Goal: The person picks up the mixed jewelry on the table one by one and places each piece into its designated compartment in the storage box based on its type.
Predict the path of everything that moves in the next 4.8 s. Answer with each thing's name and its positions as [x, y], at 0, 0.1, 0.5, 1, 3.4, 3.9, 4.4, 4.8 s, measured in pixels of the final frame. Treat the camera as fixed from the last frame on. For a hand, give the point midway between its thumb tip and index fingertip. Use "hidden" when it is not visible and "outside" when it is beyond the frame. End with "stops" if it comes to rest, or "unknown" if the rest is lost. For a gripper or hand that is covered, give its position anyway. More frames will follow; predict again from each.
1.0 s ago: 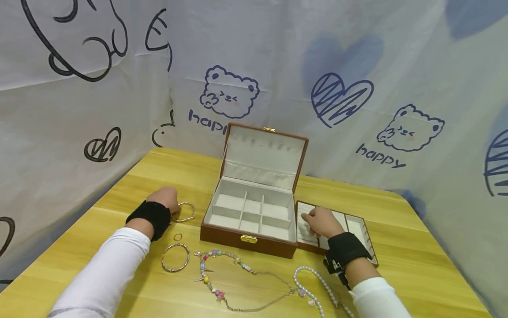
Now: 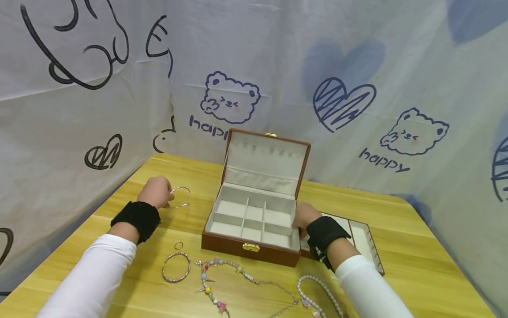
thin silver bangle: [180, 197] [185, 193] [212, 184] [234, 190] hidden [233, 209] stops
left hand: [175, 195] [180, 192] [206, 183] [227, 180] unknown

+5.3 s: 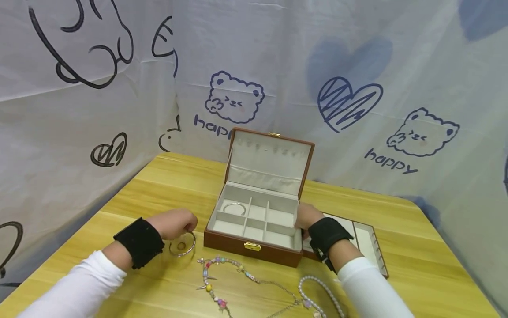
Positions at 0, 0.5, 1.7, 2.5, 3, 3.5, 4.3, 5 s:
twisted silver bangle: [183, 244] [207, 218] [231, 227] [232, 228] [230, 229] stops
colorful bead and chain necklace: [241, 287] [241, 287] [241, 287] [241, 287] [241, 287] [246, 293] [246, 286] [256, 246]
left hand: [187, 226] [211, 208] [230, 214] [233, 218] [255, 237] [238, 254] [253, 250] [269, 210]

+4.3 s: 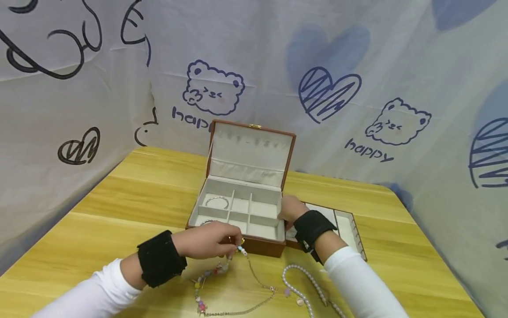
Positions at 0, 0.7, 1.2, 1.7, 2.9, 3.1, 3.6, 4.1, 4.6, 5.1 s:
colorful bead and chain necklace: [230, 281] [240, 241] [245, 200] [250, 168] [260, 150] [257, 146] [253, 157] [255, 162] stops
left hand: [237, 245] [251, 205] [256, 161] [259, 130] [265, 114] [265, 112] [259, 126] [260, 135] [259, 138] [253, 145]

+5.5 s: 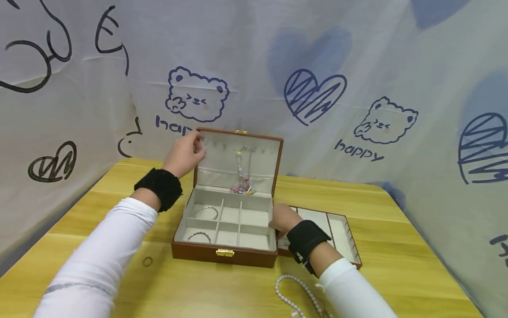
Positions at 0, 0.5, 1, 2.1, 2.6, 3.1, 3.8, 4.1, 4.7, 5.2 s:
white pearl necklace: [299, 296] [299, 296] [299, 296] [298, 288] [281, 219] [260, 166] [251, 170] [254, 164] [255, 167] [253, 171]
left hand: [206, 148] [192, 206] [193, 212] stops
right hand: [269, 220] [268, 217] [298, 263] [297, 251] [286, 183] [268, 139] [260, 138] [261, 132] [262, 136] [261, 143]

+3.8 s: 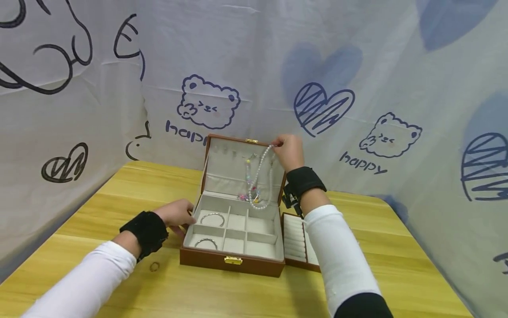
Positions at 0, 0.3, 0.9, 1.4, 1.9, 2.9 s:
right hand: [270, 147] [272, 140] [272, 145] [271, 152] [272, 156] [271, 164]

